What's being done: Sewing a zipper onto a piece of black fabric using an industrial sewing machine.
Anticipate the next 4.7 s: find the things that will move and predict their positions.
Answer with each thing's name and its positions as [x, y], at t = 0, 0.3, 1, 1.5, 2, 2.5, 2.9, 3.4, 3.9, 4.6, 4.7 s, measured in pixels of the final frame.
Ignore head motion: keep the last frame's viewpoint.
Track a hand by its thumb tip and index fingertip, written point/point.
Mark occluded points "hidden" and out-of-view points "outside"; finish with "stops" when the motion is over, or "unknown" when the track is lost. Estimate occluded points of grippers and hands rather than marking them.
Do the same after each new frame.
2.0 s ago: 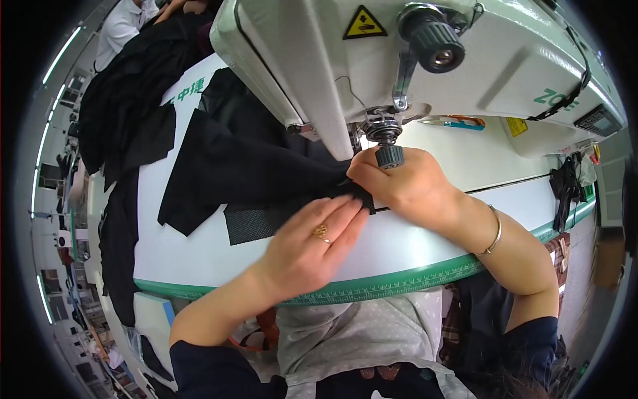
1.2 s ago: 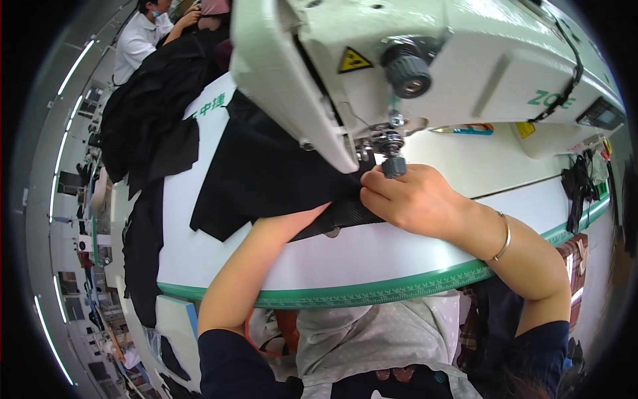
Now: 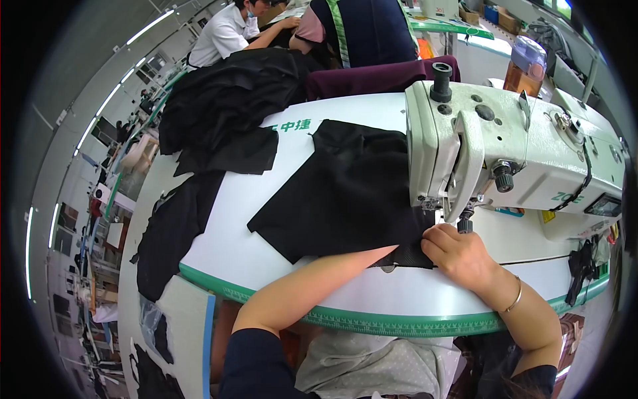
left hand: [403, 228]/[404, 215] [373, 213]/[374, 193] [392, 243]/[412, 232] [402, 240]/[409, 233] [403, 241]/[410, 234] [403, 235]/[411, 227] [398, 229]/[408, 221] [395, 228]/[406, 222] [393, 211]/[397, 199] [397, 230]/[405, 222] [396, 231]/[403, 224]
right hand: [437, 251]/[429, 245] [434, 250]/[427, 243] [433, 276]/[429, 260] [433, 262]/[430, 241] [434, 264]/[429, 238] [434, 252]/[430, 230] [439, 245]/[436, 230] [432, 245]/[432, 241] [432, 236]/[429, 225] [431, 246]/[430, 239] [432, 249]/[429, 237]

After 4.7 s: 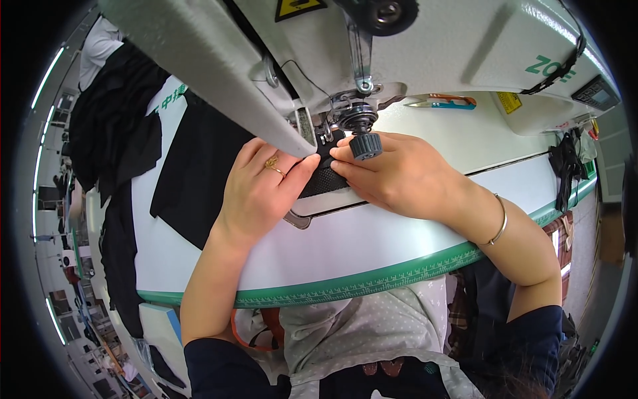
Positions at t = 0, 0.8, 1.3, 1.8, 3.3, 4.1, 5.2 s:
black fabric piece with zipper and mesh lining: [214, 160] [223, 163] [227, 165] [226, 167] [209, 159] [204, 152] [323, 107]
orange and teal thread snips: [443, 102] [443, 102] [443, 102] [443, 102] [443, 102] [443, 102] [364, 122]
left hand: [304, 170]/[309, 159] [306, 181]/[310, 171] [304, 186]/[320, 159] [309, 182]/[320, 158] [286, 160]/[296, 142] [279, 117]/[272, 104] [257, 115]/[251, 90]
right hand: [357, 180]/[348, 166] [361, 182]/[343, 166] [357, 164]/[346, 152] [363, 167]/[348, 157] [366, 162]/[356, 149] [384, 132]/[381, 125] [390, 109]/[383, 102]

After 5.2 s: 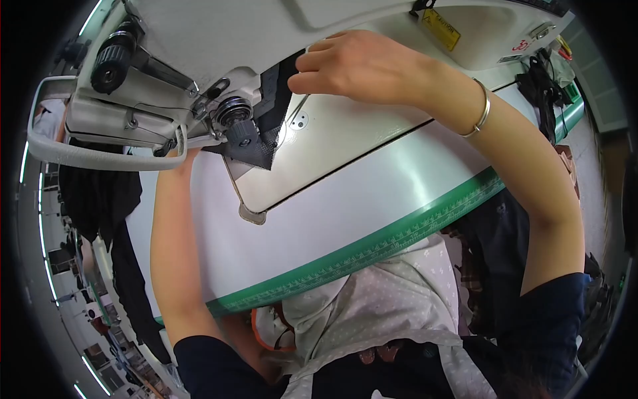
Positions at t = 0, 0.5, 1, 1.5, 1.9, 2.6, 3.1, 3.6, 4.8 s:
black fabric piece with zipper and mesh lining: [271, 105] [274, 118] [289, 126] [293, 121] [297, 116] [297, 110] stops
orange and teal thread snips: [298, 108] [303, 120] [327, 146] [323, 136] [312, 138] [297, 132] [298, 131] [305, 133] [299, 131]
left hand: [219, 129]/[208, 108] [226, 138]/[212, 118] [249, 109]/[241, 90] [264, 159]/[261, 151] [258, 149]/[258, 149] [259, 151]/[259, 150] [259, 150]/[258, 150] [258, 151]/[257, 151] [260, 150]/[254, 145]
right hand: [323, 87]/[315, 82] [315, 101]/[285, 101] [335, 126]/[303, 111] [339, 126]/[314, 105] [326, 141]/[329, 135] [309, 143]/[317, 135] [310, 143]/[319, 135] [316, 144]/[325, 135] [310, 142]/[318, 133]

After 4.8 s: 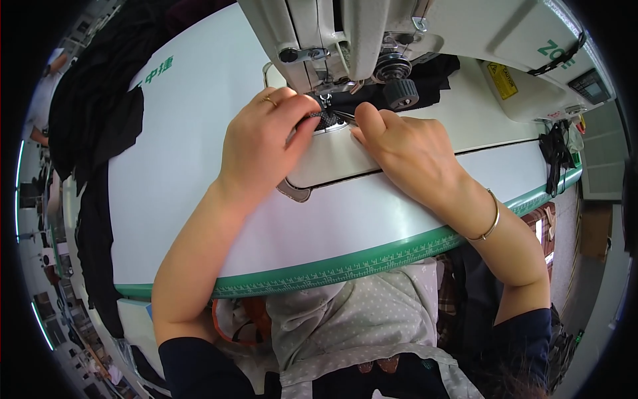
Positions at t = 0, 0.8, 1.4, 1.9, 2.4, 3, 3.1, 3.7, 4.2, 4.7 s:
black fabric piece with zipper and mesh lining: [364, 97] [363, 92] [366, 84] [367, 86] [367, 86] [363, 99] [363, 100] [306, 113] [234, 86] [218, 127]
orange and teal thread snips: [353, 119] [356, 118] [348, 113] [346, 114] [343, 114] [482, 118] [484, 119] [494, 122] stops
left hand: [309, 123]/[309, 115] [311, 108]/[312, 104] [309, 99]/[284, 107] [310, 98]/[286, 109] [309, 101]/[284, 110] [301, 119]/[293, 94] [299, 118]/[290, 93] [297, 125]/[284, 108] [265, 34]/[271, 18] [216, 52]/[227, 33]
right hand: [360, 133]/[376, 126] [359, 132]/[378, 123] [354, 125]/[370, 115] [353, 125]/[367, 116] [352, 126]/[365, 116] [472, 119]/[485, 109] [463, 113]/[478, 94] [389, 88]/[400, 78] [281, 223]/[263, 153] [233, 201]/[241, 127]

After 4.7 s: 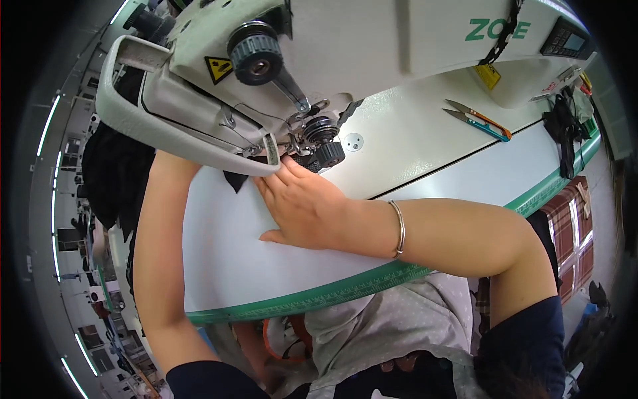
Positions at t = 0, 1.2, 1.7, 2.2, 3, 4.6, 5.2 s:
black fabric piece with zipper and mesh lining: [239, 178] [219, 142] [245, 171] [261, 169] [222, 183] [229, 173] [213, 164]
left hand: [223, 114]/[226, 96] [248, 155]/[248, 143] [245, 144]/[248, 135] [252, 170]/[266, 147] [270, 190]/[287, 168] [293, 193]/[304, 166] [271, 159]/[278, 147]
right hand: [262, 236]/[259, 174] [271, 227]/[261, 173] [273, 226]/[262, 174] [270, 224]/[262, 174] [293, 247]/[281, 199] [358, 172]/[344, 161] [352, 171]/[341, 162]

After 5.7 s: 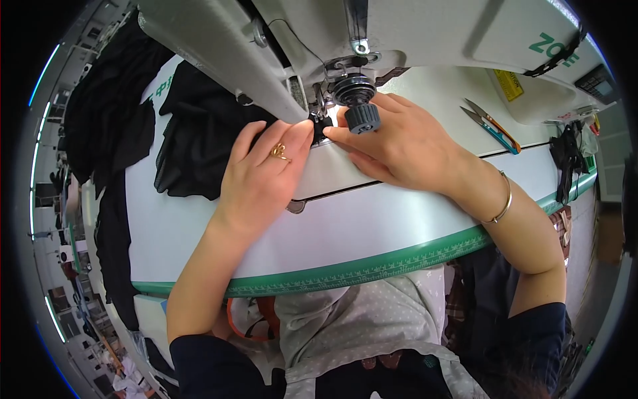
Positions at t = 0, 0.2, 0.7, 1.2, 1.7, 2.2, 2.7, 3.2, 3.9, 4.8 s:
black fabric piece with zipper and mesh lining: [214, 128] [215, 126] [214, 126] [211, 121] [209, 113] [211, 107] [210, 105] [191, 206] [225, 320] [261, 306]
left hand: [295, 153]/[307, 131] [293, 160]/[307, 131] [299, 157]/[311, 133] [295, 160]/[314, 133] [295, 151]/[310, 125] [290, 141]/[305, 114] [264, 121]/[266, 88] [237, 245]/[221, 210] [188, 289]/[188, 272] [196, 298]/[209, 297]
right hand: [350, 150]/[343, 136] [356, 150]/[347, 135] [358, 146]/[348, 133] [359, 145]/[345, 131] [360, 139]/[350, 126] [366, 136]/[355, 116] [388, 99]/[382, 94] [403, 132]/[398, 127] [304, 256]/[283, 188] [296, 255]/[309, 253]

